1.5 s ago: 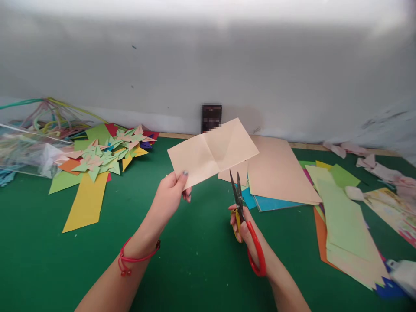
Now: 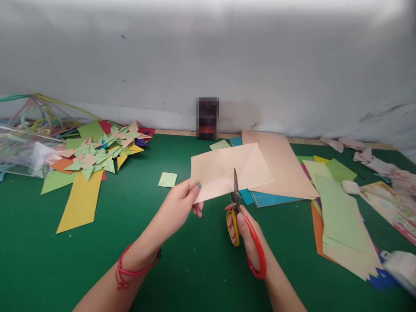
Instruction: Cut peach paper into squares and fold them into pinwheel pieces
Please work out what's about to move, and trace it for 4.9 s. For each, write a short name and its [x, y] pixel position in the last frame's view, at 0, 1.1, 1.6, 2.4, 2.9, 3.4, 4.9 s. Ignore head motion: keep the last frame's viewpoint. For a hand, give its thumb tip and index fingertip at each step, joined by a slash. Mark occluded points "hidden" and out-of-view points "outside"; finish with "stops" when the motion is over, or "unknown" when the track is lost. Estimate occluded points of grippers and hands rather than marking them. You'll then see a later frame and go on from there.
right hand: [238, 211]/[228, 210] [237, 211]/[228, 211] [237, 211]/[227, 210] [237, 210]/[227, 210] [237, 211]/[228, 211] [235, 213]/[228, 213] [226, 220]/[231, 216]

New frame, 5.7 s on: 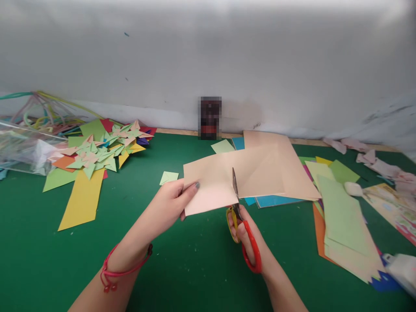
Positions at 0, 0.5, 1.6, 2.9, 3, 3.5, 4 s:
red and yellow scissors: [239, 217] [239, 219] [242, 219] [239, 219] [239, 221] [248, 237] [252, 238]
creased peach paper sheet: [228, 179] [229, 185] [225, 190] [215, 188] [215, 190] [219, 204] [221, 206]
left hand: [199, 187]/[189, 205] [203, 192]/[192, 209] [204, 192]/[191, 210] [197, 182]/[193, 198] [196, 183]/[196, 198] [202, 192]/[209, 203] [205, 194]/[205, 209]
right hand: [240, 221]/[227, 209] [237, 218]/[227, 220] [235, 216]/[229, 215] [233, 220]/[225, 213] [234, 221]/[226, 215] [239, 216]/[229, 231] [236, 210]/[228, 222]

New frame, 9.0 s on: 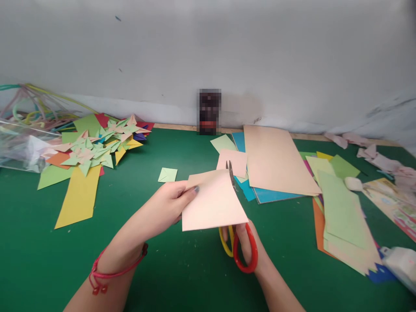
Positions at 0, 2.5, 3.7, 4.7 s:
red and yellow scissors: [244, 231] [245, 242] [260, 207] [256, 206]
creased peach paper sheet: [214, 202] [217, 209] [237, 186] [236, 189]
left hand: [199, 191]/[191, 209] [205, 196]/[196, 212] [226, 183]/[223, 170] [225, 183]/[227, 178]
right hand: [234, 220]/[224, 228] [233, 213]/[225, 224] [254, 200]/[241, 203] [249, 200]/[238, 202]

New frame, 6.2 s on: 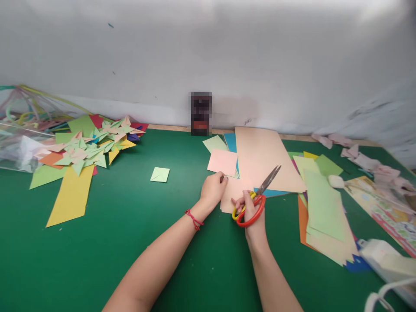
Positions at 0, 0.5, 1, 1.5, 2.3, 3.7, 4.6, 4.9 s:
red and yellow scissors: [256, 198] [256, 199] [256, 199] [256, 198] [255, 198] [242, 198] [247, 198] [245, 199]
folded peach paper strip: [222, 162] [223, 162] [224, 163] [228, 167] [233, 166] [205, 192] [213, 192] [215, 189]
left hand: [225, 178]/[227, 183] [215, 168]/[211, 164] [215, 171]/[210, 163] [213, 173]/[212, 165] [224, 169]/[218, 161] [193, 190]/[194, 190] [211, 224]/[195, 176] [207, 211]/[196, 175]
right hand: [244, 190]/[244, 193] [244, 189]/[244, 192] [243, 190]/[243, 193] [243, 190]/[243, 193] [243, 189]/[243, 192] [224, 199]/[232, 195] [228, 198]/[240, 191] [226, 199]/[238, 192]

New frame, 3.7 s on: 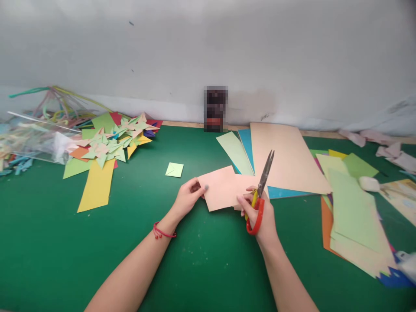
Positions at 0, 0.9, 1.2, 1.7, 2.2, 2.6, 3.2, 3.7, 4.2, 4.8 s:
red and yellow scissors: [259, 196] [264, 196] [263, 197] [259, 197] [265, 195] [270, 197] [276, 198] [290, 198] stops
folded peach paper strip: [219, 188] [227, 188] [229, 185] [218, 182] [219, 182] [220, 184] [223, 184] [229, 185] [229, 191] [230, 193]
left hand: [207, 186]/[208, 185] [226, 220]/[210, 172] [221, 207]/[211, 171] [208, 189]/[205, 177] [211, 188]/[214, 194] [212, 189]/[215, 198] [207, 185]/[212, 199] [205, 186]/[205, 184] [205, 200]/[209, 199] [205, 199]/[213, 198]
right hand: [239, 196]/[247, 192] [244, 196]/[256, 189] [242, 196]/[255, 189] [238, 198]/[251, 189] [247, 192]/[255, 188] [248, 194]/[257, 190] [252, 194]/[262, 190] [265, 193]/[275, 189] [266, 193]/[280, 190] [266, 193]/[280, 189]

